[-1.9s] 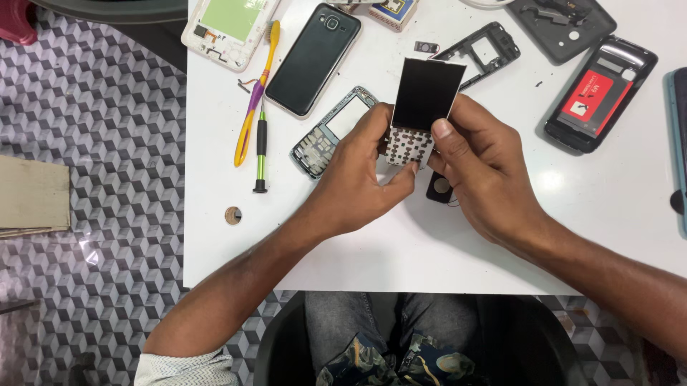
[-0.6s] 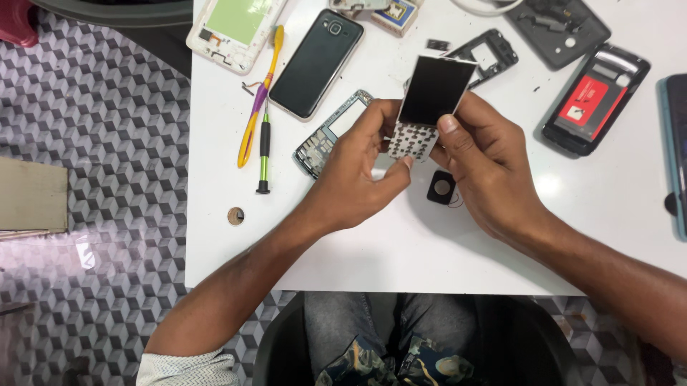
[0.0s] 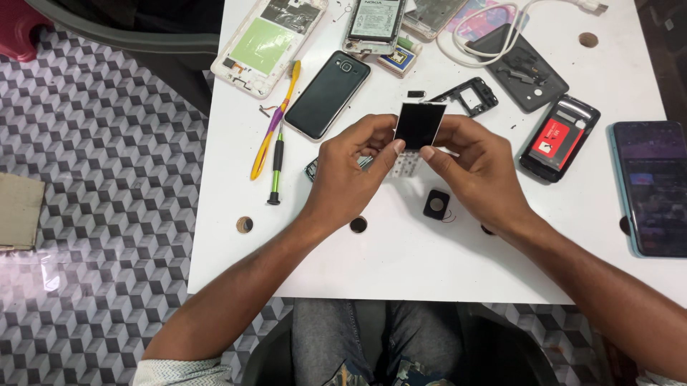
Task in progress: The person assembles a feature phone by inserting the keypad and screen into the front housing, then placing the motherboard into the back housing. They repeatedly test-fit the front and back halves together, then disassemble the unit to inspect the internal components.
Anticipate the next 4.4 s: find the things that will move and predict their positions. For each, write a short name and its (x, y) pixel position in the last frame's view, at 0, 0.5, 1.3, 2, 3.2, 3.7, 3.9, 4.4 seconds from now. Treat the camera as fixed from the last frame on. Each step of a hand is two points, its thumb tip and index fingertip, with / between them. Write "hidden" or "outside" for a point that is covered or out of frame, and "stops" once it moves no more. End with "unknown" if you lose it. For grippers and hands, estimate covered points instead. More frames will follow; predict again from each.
phone motherboard with screen: (414, 137) (430, 146) (312, 93) (322, 131) (294, 92) (301, 93) (297, 92) (312, 96)
black back housing frame: (464, 101) (464, 101) (448, 107) (443, 108) (453, 92) (431, 124) (435, 123) (431, 142)
left hand: (401, 146)/(403, 122) (414, 169)/(425, 165) (295, 101)/(303, 83) (306, 98)/(338, 122) (272, 78)/(293, 72) (288, 87)/(305, 67) (283, 84)/(300, 68) (294, 81)/(316, 61)
right hand: (426, 155)/(419, 130) (439, 154)/(439, 153) (452, 127)/(460, 84) (445, 145)/(459, 80) (482, 117)/(462, 102) (457, 144)/(425, 114) (469, 138)/(427, 99) (463, 139)/(417, 116)

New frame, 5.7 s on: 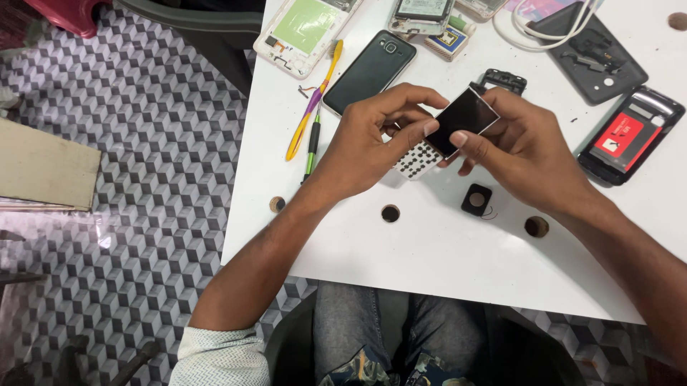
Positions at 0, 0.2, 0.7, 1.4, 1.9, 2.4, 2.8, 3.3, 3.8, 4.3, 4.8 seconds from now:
phone motherboard with screen: (445, 134) (444, 133) (459, 111) (459, 114) (470, 103) (482, 95) (478, 100) (535, 56) (525, 64) (468, 118) (438, 142)
silver front housing: hidden hidden (393, 140) (412, 161) (410, 159) (415, 160) (417, 159) (389, 133) (397, 134) (427, 139) (445, 148)
black phone keypad: hidden hidden (371, 156) (377, 163) (380, 172) (388, 173) (379, 165) (367, 155) (372, 157) (383, 168) (399, 175)
left hand: (434, 128)/(443, 103) (436, 126)/(448, 101) (377, 149)/(369, 124) (385, 160)/(380, 141) (372, 150)/(384, 142) (377, 164)/(392, 158) (403, 188)/(399, 149) (360, 128)/(370, 127) (364, 123)/(384, 130) (388, 132)/(402, 134) (400, 140)/(395, 152)
right hand: (456, 141)/(455, 119) (455, 144)/(459, 94) (472, 119)/(487, 65) (473, 121)/(485, 69) (485, 110)/(501, 60) (497, 99)/(517, 51) (496, 100)/(507, 55) (574, 58)/(578, 28) (558, 66)/(574, 25) (490, 110)/(475, 77) (489, 113)/(445, 103)

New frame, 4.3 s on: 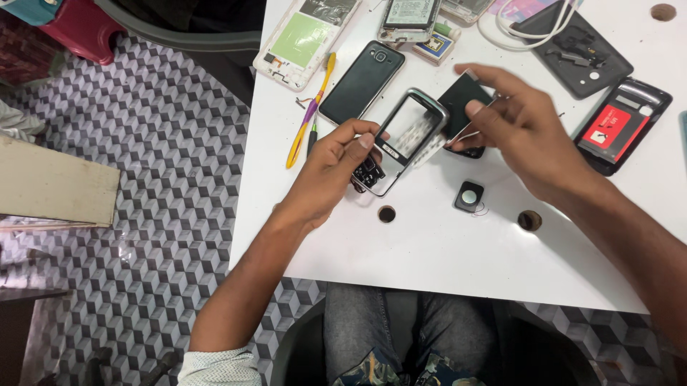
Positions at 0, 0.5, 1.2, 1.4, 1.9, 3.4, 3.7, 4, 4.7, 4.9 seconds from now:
phone motherboard with screen: (451, 116) (423, 142) (427, 150) (432, 146) (418, 165) (412, 168) (414, 163) (419, 162) (433, 141) (442, 134)
silver front housing: (399, 143) (416, 151) (424, 155) (430, 151) (416, 169) (410, 172) (412, 167) (418, 165) (431, 145) (439, 138)
black phone keypad: (368, 172) (385, 178) (387, 181) (354, 162) (369, 172) (375, 176) (378, 181) (378, 188) (380, 168) (395, 167)
left hand: (371, 136)/(387, 137) (384, 142)/(382, 155) (390, 142)/(380, 177) (381, 141)/(377, 168) (401, 163)/(408, 166) (403, 156)/(407, 139) (403, 158)/(403, 133) (404, 165)/(410, 150) (369, 148)/(390, 137) (380, 164)/(387, 133)
right hand: (470, 107)/(456, 74) (468, 110)/(428, 102) (456, 130)/(434, 104) (458, 126)/(440, 94) (441, 152)/(428, 98) (424, 170)/(415, 117) (430, 166)/(419, 115) (433, 159)/(420, 136) (448, 136)/(433, 125) (452, 131)/(439, 123)

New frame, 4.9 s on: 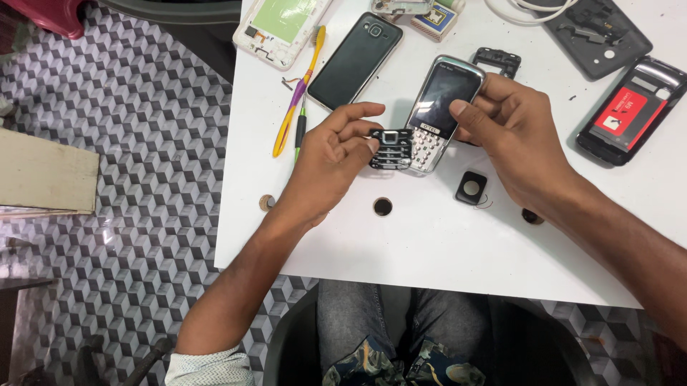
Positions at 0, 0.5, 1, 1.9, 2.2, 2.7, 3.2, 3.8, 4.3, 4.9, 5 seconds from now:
phone motherboard with screen: (442, 113) (434, 118) (430, 121) (435, 120) (435, 121) (435, 121) (426, 117) (425, 119) (430, 116) (437, 119) (443, 116)
silver front housing: (439, 117) (432, 122) (427, 125) (433, 124) (432, 125) (432, 126) (423, 121) (423, 122) (429, 119) (435, 125) (436, 129)
black phone keypad: (391, 149) (405, 157) (416, 160) (418, 157) (417, 158) (417, 158) (406, 151) (407, 154) (409, 151) (409, 157) (409, 159)
left hand: (374, 145)/(382, 111) (389, 153)/(393, 133) (401, 153)/(396, 129) (426, 183)/(420, 140) (422, 186)/(420, 144) (406, 172)/(420, 143) (397, 153)/(396, 120) (399, 157)/(397, 131) (395, 151)/(397, 122) (394, 152)/(402, 137) (397, 154)/(404, 141)
right hand: (454, 109)/(440, 99) (449, 113)/(435, 105) (442, 120)/(429, 99) (451, 114)/(439, 108) (450, 118)/(437, 108) (452, 115)/(436, 109) (437, 137)/(438, 89) (428, 147)/(440, 75) (431, 147)/(443, 87) (473, 129)/(435, 76) (481, 118)/(437, 73)

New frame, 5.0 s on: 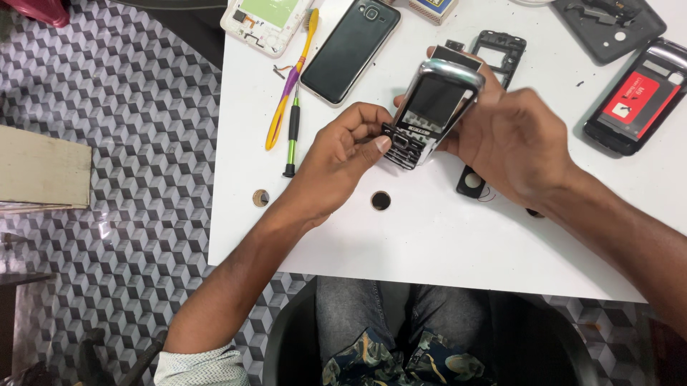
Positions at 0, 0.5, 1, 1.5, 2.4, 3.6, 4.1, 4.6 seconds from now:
phone motherboard with screen: (438, 102) (456, 89) (498, 58) (471, 84) (434, 120) (426, 113) (433, 104) (434, 107)
silver front housing: (430, 116) (459, 160) (375, 105) (371, 114) (377, 102) stops
black phone keypad: (404, 148) (410, 183) (354, 137) (350, 133) (420, 156) (418, 151) (421, 143) (422, 144)
left hand: (390, 142)/(398, 129) (401, 177)/(409, 162) (347, 124)/(351, 108) (344, 118)/(349, 101) (403, 153)/(395, 130) (401, 153)/(391, 97) (396, 163)/(406, 104) (394, 152)/(402, 112)
right hand: (478, 102)/(431, 56) (483, 74)/(463, 34) (535, 34)/outside (492, 56)/(471, 26) (446, 105)/(420, 68) (429, 139)/(425, 77) (436, 128)/(429, 66) (439, 124)/(432, 69)

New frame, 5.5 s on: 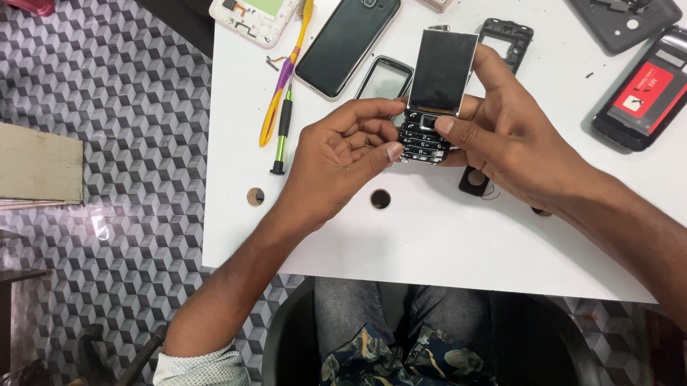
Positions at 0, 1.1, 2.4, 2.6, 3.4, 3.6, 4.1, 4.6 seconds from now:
phone motherboard with screen: (437, 96) (436, 95) (525, 2) (528, 0) outside outside outside outside
black phone keypad: (425, 137) (423, 133) (489, 43) (489, 44) (491, 37) (487, 43) (504, 19) outside
left hand: (397, 152)/(401, 106) (405, 162)/(402, 102) (383, 134)/(357, 88) (377, 140)/(348, 85) (372, 133)/(349, 79) (373, 134)/(353, 82) (379, 131)/(377, 99) (323, 54)/outside
right hand: (440, 122)/(436, 53) (444, 118)/(439, 42) (520, 31)/outside (523, 28)/outside (529, 14)/outside (522, 24)/outside outside outside

